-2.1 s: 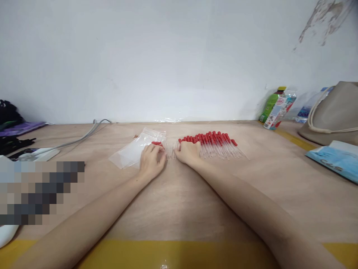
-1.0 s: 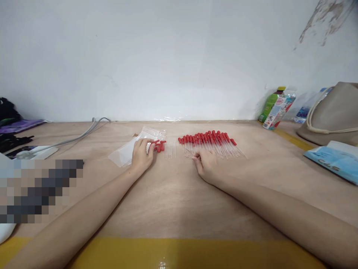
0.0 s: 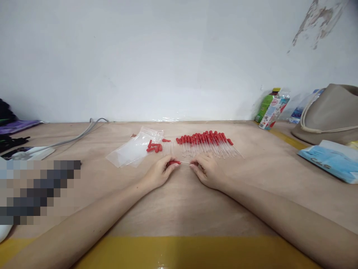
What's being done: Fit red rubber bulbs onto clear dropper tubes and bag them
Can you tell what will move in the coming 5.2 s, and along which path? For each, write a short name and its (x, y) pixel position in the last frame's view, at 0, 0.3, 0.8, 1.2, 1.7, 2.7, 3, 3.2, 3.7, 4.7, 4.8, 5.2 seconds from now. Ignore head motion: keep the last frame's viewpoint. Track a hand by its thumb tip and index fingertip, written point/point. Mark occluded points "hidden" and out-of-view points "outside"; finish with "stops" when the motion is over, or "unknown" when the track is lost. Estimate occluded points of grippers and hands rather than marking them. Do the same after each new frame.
red rubber bulb: (175, 162) (177, 163) (176, 165) (176, 167) (177, 168) (184, 160) (195, 132) (189, 134) hidden hidden hidden hidden
clear dropper tube: (187, 163) (188, 163) (187, 166) (187, 168) (188, 167) (196, 162) (199, 143) (193, 143) hidden hidden hidden hidden
red rubber bulb: (166, 140) (166, 140) (166, 140) (166, 140) (166, 140) (166, 140) (166, 140) (166, 140) (166, 140) (168, 133) (172, 134) (178, 159)
clear dropper tube: hidden hidden hidden hidden hidden hidden hidden hidden (173, 149) (193, 153) (191, 153) (189, 160)
left hand: (177, 164)/(178, 164) (179, 165)/(179, 165) (179, 167)/(179, 167) (181, 170)/(179, 169) (181, 171)/(183, 169) (179, 171)/(180, 156) (179, 170)/(178, 168) (178, 170)/(178, 169) (170, 157)/(169, 157) (168, 136)/(168, 134) (171, 138)/(171, 137) (177, 163)/(180, 162)
right hand: (192, 166)/(192, 167) (194, 164)/(191, 166) (192, 166)/(191, 169) (192, 167)/(191, 170) (193, 166)/(191, 169) (196, 161)/(197, 164) (196, 139)/(200, 147) (190, 139)/(192, 143) (176, 145)/(179, 146) (201, 158)/(196, 155) (202, 158)/(194, 155) (196, 163)/(193, 162)

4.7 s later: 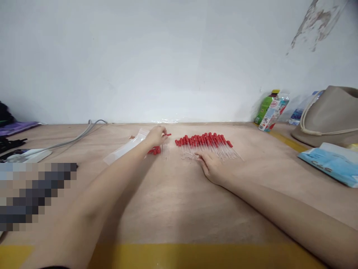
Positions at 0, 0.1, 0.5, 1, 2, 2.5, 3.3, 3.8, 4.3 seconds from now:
red rubber bulb: (167, 135) (170, 137) (175, 163) (174, 165) (174, 173) (177, 173) (191, 135) hidden hidden
clear dropper tube: (192, 155) (190, 156) (188, 163) (186, 167) (186, 172) (186, 172) (195, 145) hidden hidden
left hand: (167, 138)/(167, 136) (170, 140)/(170, 139) (176, 166)/(179, 165) (177, 167)/(179, 168) (180, 175)/(181, 174) (182, 176)/(182, 174) (178, 172)/(182, 167) (171, 161)/(172, 158) (152, 151)/(155, 148)
right hand: (200, 160)/(195, 158) (201, 160)/(193, 157) (195, 165)/(192, 165) (192, 169)/(190, 170) (188, 171)/(189, 175) (185, 171)/(187, 179) (193, 141)/(195, 146) (175, 147)/(178, 151) (171, 150)/(174, 153)

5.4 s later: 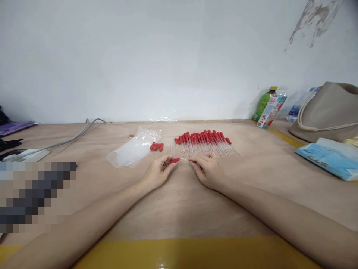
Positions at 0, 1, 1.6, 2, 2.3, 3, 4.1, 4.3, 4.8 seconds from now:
red rubber bulb: (175, 160) (176, 170) (174, 167) (174, 169) (174, 169) (199, 132) hidden hidden hidden
clear dropper tube: (187, 159) (188, 170) (187, 166) (187, 169) (186, 169) (204, 140) hidden hidden hidden
red rubber bulb: hidden hidden hidden hidden hidden hidden (152, 148) (151, 147) (174, 160)
clear dropper tube: hidden hidden hidden hidden hidden hidden (171, 150) (174, 148) (191, 158)
left hand: (176, 164)/(177, 161) (179, 171)/(181, 172) (180, 170)/(179, 168) (180, 172)/(180, 170) (180, 171)/(181, 170) (176, 167)/(176, 163) (156, 150)/(156, 146) (155, 148)/(154, 147) (176, 162)/(178, 160)
right hand: (194, 163)/(187, 161) (193, 168)/(187, 169) (194, 165)/(193, 167) (191, 168)/(193, 173) (189, 167)/(191, 175) (203, 136)/(204, 142) (174, 149)/(175, 152) (176, 146)/(178, 149) (200, 163)/(195, 160)

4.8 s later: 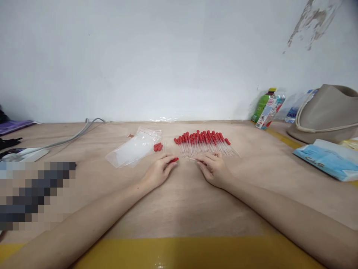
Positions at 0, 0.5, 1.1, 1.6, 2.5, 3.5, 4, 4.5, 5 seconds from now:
red rubber bulb: (173, 160) (175, 161) (177, 170) (176, 173) (193, 132) hidden hidden hidden hidden
clear dropper tube: (190, 158) (186, 162) (187, 168) (187, 172) (199, 139) hidden hidden hidden hidden
red rubber bulb: hidden hidden hidden hidden hidden (155, 148) (176, 163) (176, 162) (178, 164)
clear dropper tube: hidden hidden hidden hidden hidden (170, 151) (194, 153) (192, 159) (190, 166)
left hand: (176, 162)/(178, 160) (178, 164)/(180, 163) (181, 172)/(182, 172) (182, 175)/(182, 174) (175, 165)/(175, 160) (156, 150)/(159, 148) (170, 166)/(177, 161) (179, 164)/(180, 164) (180, 167)/(182, 166)
right hand: (200, 163)/(194, 160) (193, 166)/(188, 164) (194, 167)/(191, 169) (190, 171)/(192, 176) (196, 136)/(198, 142) (174, 147)/(177, 148) (201, 158)/(195, 153) (199, 163)/(196, 164) (194, 169)/(192, 170)

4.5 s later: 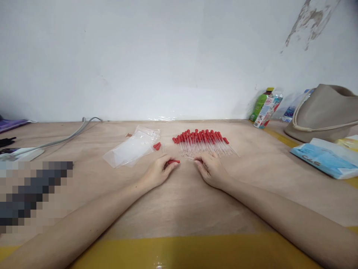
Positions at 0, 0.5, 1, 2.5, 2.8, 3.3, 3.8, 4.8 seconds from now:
red rubber bulb: (175, 161) (176, 164) (176, 169) (192, 140) (201, 132) hidden hidden hidden
clear dropper tube: (191, 158) (188, 165) (188, 170) (201, 147) (205, 141) hidden hidden hidden
red rubber bulb: hidden hidden hidden hidden (158, 145) (158, 145) (155, 148) (168, 152)
clear dropper tube: hidden hidden hidden hidden hidden (164, 150) (163, 151) (185, 154)
left hand: (177, 163)/(178, 163) (179, 166)/(180, 165) (180, 172)/(181, 170) (171, 162)/(171, 153) (165, 157)/(165, 151) (159, 151)/(161, 145) (157, 151)/(158, 151) (165, 155)/(170, 151)
right hand: (197, 162)/(194, 163) (193, 168)/(191, 169) (192, 169)/(191, 172) (201, 149)/(203, 155) (204, 138)/(205, 144) (174, 150)/(177, 153) (164, 151)/(166, 152) (192, 157)/(188, 157)

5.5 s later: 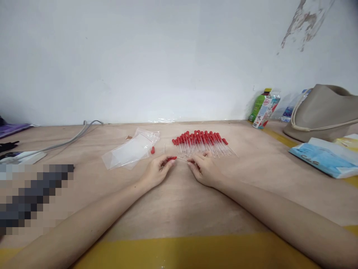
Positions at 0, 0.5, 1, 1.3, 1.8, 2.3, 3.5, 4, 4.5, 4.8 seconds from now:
red rubber bulb: (172, 158) (172, 164) (172, 168) (172, 171) (173, 170) (195, 131) hidden hidden hidden hidden
clear dropper tube: (183, 158) (183, 164) (184, 167) (184, 169) (183, 169) (200, 142) hidden hidden hidden hidden
red rubber bulb: (153, 150) (153, 150) (153, 150) (153, 150) (153, 150) (153, 151) (152, 154) (170, 161) (171, 160) (173, 167)
clear dropper tube: (164, 149) (164, 149) (164, 149) (164, 149) (164, 149) (164, 149) (167, 149) (183, 157) (181, 162) (183, 166)
left hand: (174, 161)/(176, 159) (175, 165)/(177, 165) (177, 169)/(178, 170) (178, 172)/(178, 172) (178, 172)/(180, 170) (155, 153)/(156, 149) (158, 154)/(156, 154) (173, 163)/(173, 158) (173, 163)/(175, 161) (175, 168)/(178, 169)
right hand: (190, 163)/(188, 164) (191, 166)/(188, 167) (190, 166)/(189, 168) (187, 168)/(188, 173) (183, 168)/(186, 176) (199, 139)/(198, 145) (171, 152)/(173, 151) (191, 161)/(186, 160) (189, 164)/(184, 165) (190, 165)/(186, 167)

